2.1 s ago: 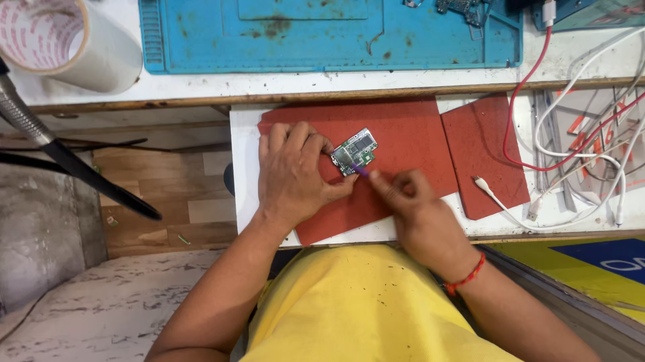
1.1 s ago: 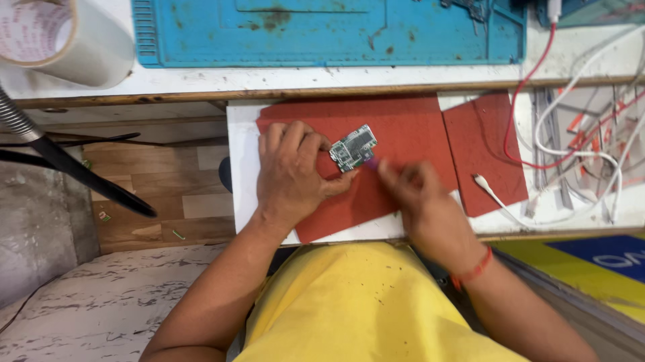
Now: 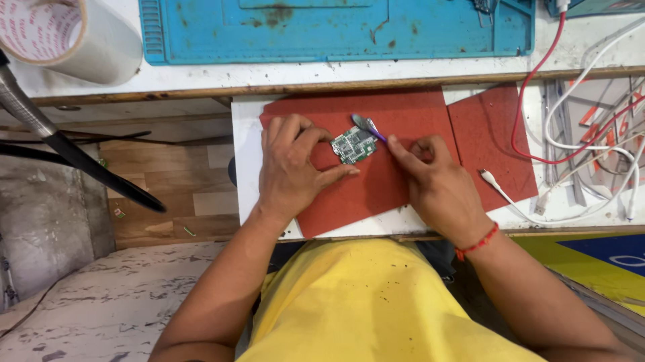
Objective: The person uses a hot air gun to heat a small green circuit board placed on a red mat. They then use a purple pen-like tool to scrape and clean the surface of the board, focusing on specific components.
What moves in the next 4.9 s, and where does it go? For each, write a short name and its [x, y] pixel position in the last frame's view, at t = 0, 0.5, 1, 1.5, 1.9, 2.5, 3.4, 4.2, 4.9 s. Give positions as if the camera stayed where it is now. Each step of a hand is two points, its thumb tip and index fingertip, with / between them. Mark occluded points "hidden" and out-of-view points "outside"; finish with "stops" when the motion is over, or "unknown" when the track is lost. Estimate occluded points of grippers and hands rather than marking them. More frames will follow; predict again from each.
purple cleaning brush: [375, 133] [372, 149] [355, 162] [363, 164] [354, 142] [354, 162] [363, 152] [373, 163] [386, 124]
right hand: [415, 185]/[380, 149] [413, 184]/[385, 152] [412, 194]/[379, 155] [409, 200]/[379, 163] [401, 198]/[374, 157] [405, 198]/[374, 162] [408, 192]/[381, 154] [418, 200]/[391, 166] [417, 178]/[391, 142]

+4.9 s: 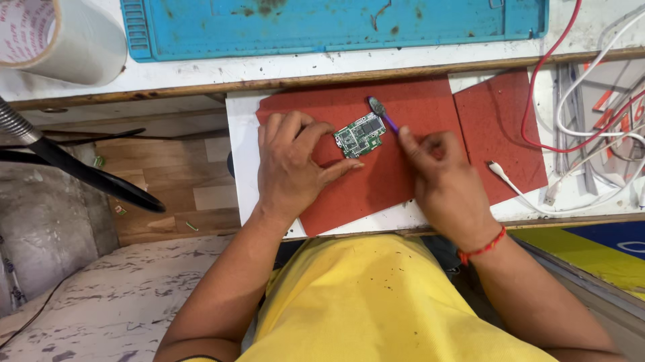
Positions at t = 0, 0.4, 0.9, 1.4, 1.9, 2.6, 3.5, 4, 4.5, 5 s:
purple cleaning brush: [387, 119] [379, 133] [383, 121] [378, 123] [379, 127] [386, 130] [367, 150] [385, 129] [380, 126] [374, 147]
right hand: [421, 173]/[393, 137] [418, 182]/[390, 143] [420, 179]/[393, 141] [418, 175]/[392, 142] [412, 174]/[390, 142] [419, 185]/[392, 152] [411, 187]/[386, 155] [422, 179]/[394, 143] [414, 177]/[391, 144] [419, 180]/[393, 145]

